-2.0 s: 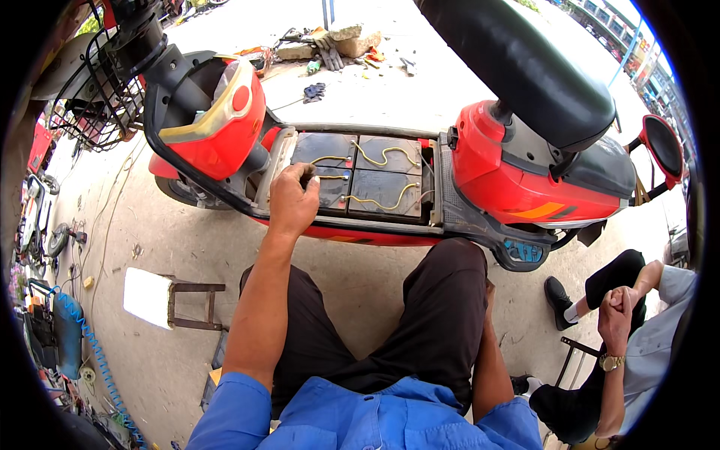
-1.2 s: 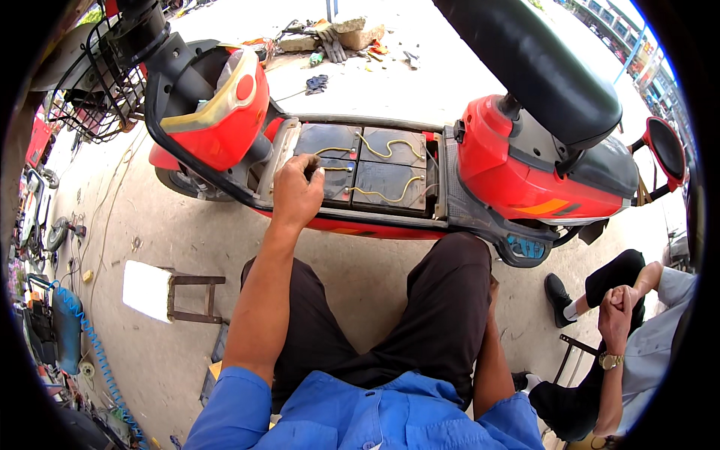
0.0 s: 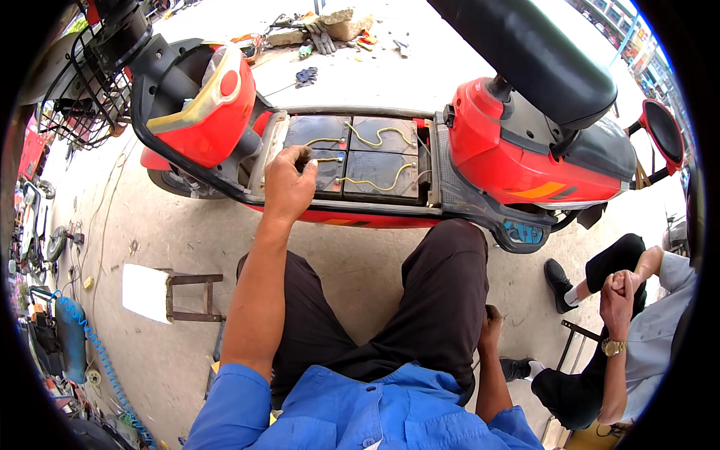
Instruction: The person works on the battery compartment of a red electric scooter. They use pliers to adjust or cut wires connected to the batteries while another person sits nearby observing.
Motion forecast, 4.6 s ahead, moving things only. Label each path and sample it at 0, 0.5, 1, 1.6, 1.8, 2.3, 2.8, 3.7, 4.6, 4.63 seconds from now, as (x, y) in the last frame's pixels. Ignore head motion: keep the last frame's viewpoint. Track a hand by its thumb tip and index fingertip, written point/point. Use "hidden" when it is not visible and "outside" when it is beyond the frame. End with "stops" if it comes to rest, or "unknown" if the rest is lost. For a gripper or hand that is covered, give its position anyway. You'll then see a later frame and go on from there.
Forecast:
left hand: (312, 161)/(307, 152) (308, 159)/(304, 150) (291, 145)/(290, 144) (312, 137)/(313, 131) (331, 150)/(337, 142) (345, 161)/(349, 153) (313, 154)/(308, 142) (284, 149)/(284, 143) stops
right hand: (484, 310)/(479, 309) (489, 289)/(485, 290) (485, 285)/(483, 286) (484, 283)/(483, 285) (484, 283)/(483, 285) (479, 281)/(482, 282) (480, 282)/(483, 283) (479, 285)/(480, 285) (472, 288)/(476, 286) (473, 287)/(476, 286)

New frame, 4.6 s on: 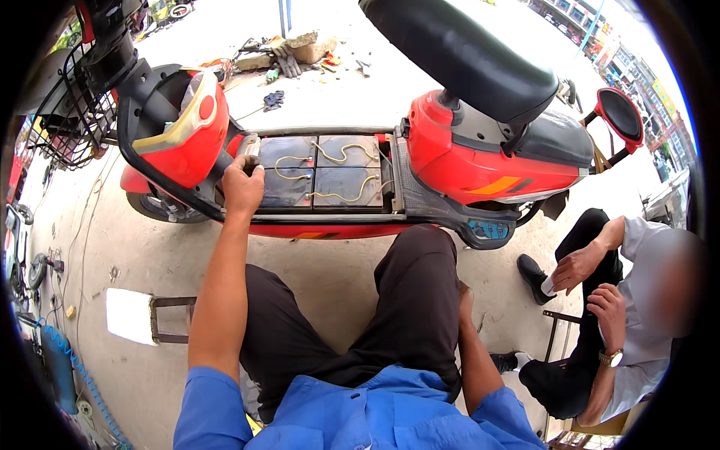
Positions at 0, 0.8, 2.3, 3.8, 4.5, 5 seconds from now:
left hand: (258, 166)/(257, 161) (255, 164)/(254, 159) (256, 221)/(258, 193) (266, 239)/(273, 198) (268, 237)/(272, 198) (270, 234)/(266, 198)
right hand: (446, 287)/(449, 286) (449, 281)/(453, 283) (451, 281)/(455, 281) (450, 274)/(450, 274) stops

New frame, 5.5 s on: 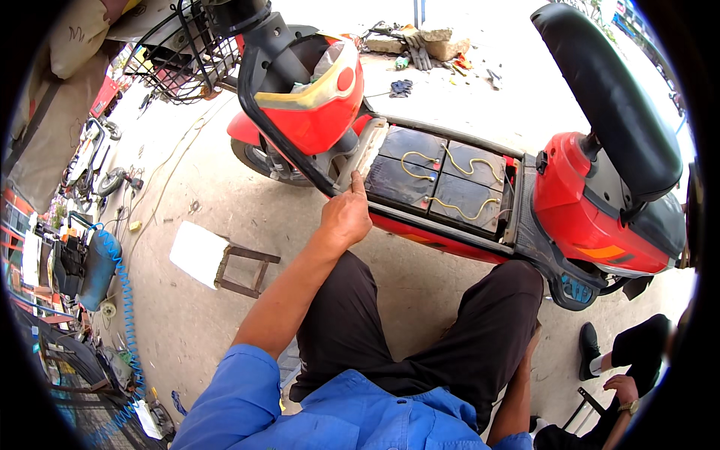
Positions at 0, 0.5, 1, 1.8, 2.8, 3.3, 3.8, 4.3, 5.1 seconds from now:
left hand: (358, 211)/(351, 173) (364, 212)/(365, 179) (367, 216)/(366, 182) (365, 212)/(366, 180) (356, 191)/(352, 182) (362, 193)/(358, 186) (366, 195)/(360, 193) (369, 194)/(361, 191) (376, 198)/(369, 195)
right hand: (522, 319)/(522, 319) (522, 318)/(524, 318) (521, 318)/(523, 316) (521, 318)/(523, 316) (520, 328)/(522, 331) (503, 370)/(502, 372) (473, 382)/(474, 383) (472, 381)/(474, 381) (563, 319)/(558, 321)

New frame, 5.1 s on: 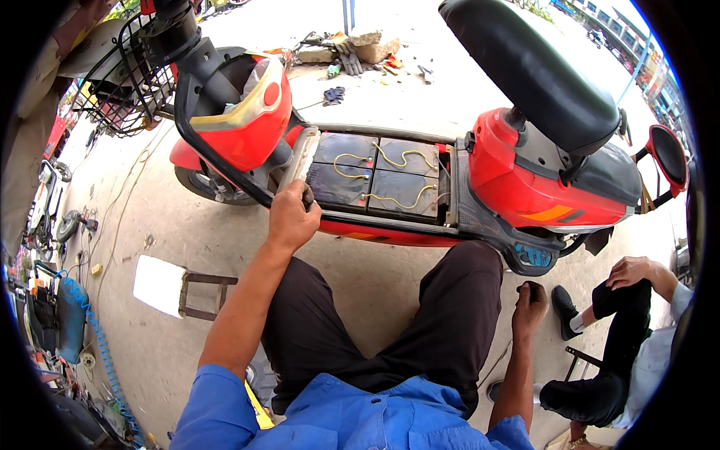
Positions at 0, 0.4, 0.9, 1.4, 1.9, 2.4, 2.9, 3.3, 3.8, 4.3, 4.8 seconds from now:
left hand: (314, 203)/(307, 201) (334, 195)/(325, 193) (391, 216)/(374, 204) (427, 228)/(412, 216) (393, 283)/(393, 284) (234, 403)/(219, 406) outside unknown
right hand: (526, 285)/(521, 288) (447, 223)/(452, 217) (387, 262)/(393, 251) (397, 272)/(399, 268) (376, 311)/(379, 314) (456, 391)/(456, 377) (572, 394)/(564, 399) (566, 295)/(555, 305) (515, 252)/(519, 264) (460, 366)/(457, 370) outside

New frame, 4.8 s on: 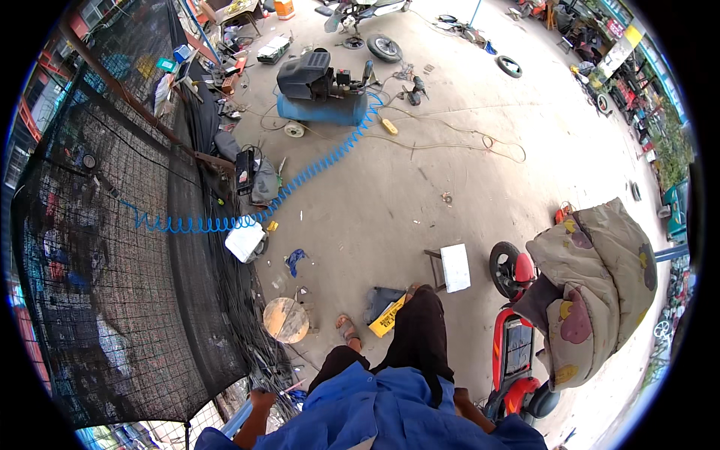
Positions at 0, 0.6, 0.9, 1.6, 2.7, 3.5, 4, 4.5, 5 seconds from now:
orange-handled pliers: hidden hidden (408, 76) (408, 76) (408, 76) (408, 76) (408, 76) (410, 76) (419, 53)
left hand: (274, 395)/(270, 396) (292, 337)/(286, 339) (297, 257)/(291, 257) (344, 117)/(339, 116) (417, 95)/(412, 96) (456, 68)/(459, 72) (415, 68)/(415, 70) (400, 85)/(396, 83) (408, 75)/(405, 76)
right hand: (448, 388)/(447, 390) (450, 261)/(448, 264) (473, 211)/(469, 215) (482, 187)/(480, 191) (499, 86)/(499, 89) (424, 56)/(425, 59) (414, 82)/(416, 84) (413, 82)/(416, 84) (424, 62)/(425, 64)

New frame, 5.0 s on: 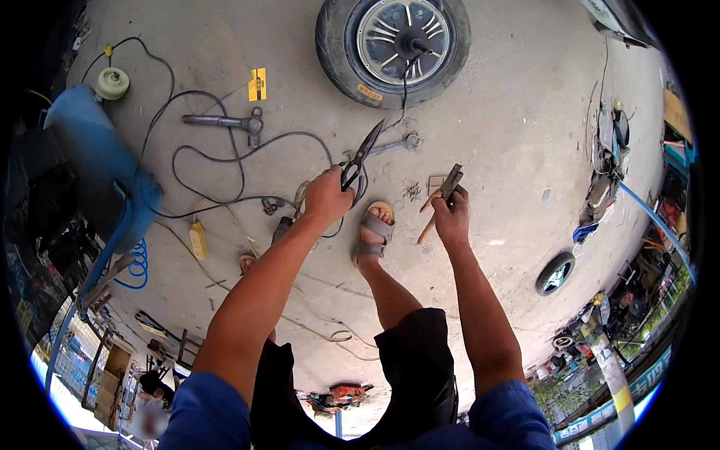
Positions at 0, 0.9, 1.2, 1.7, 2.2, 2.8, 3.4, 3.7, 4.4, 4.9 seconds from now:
large black metal scissors: (358, 161) (241, 440) (203, 440) outside (142, 448) (107, 418) (114, 425) (127, 430) hidden hidden
orange-handled pliers: (443, 196) outside outside outside (115, 443) (86, 419) (104, 431) (115, 436) hidden hidden
left hand: (347, 191)/(338, 181) outside/(269, 448) outside outside (136, 446)/(141, 446) (98, 415)/(99, 411) (105, 423)/(105, 417) (115, 424)/(117, 421) (97, 420)/(100, 418) (103, 418)/(106, 416)
right hand: (437, 197)/(439, 198) (316, 440)/(309, 414) outside (132, 449)/(126, 448) (121, 434)/(120, 429) (89, 409)/(92, 405) (107, 423)/(109, 420) (105, 449)/(102, 444) unknown

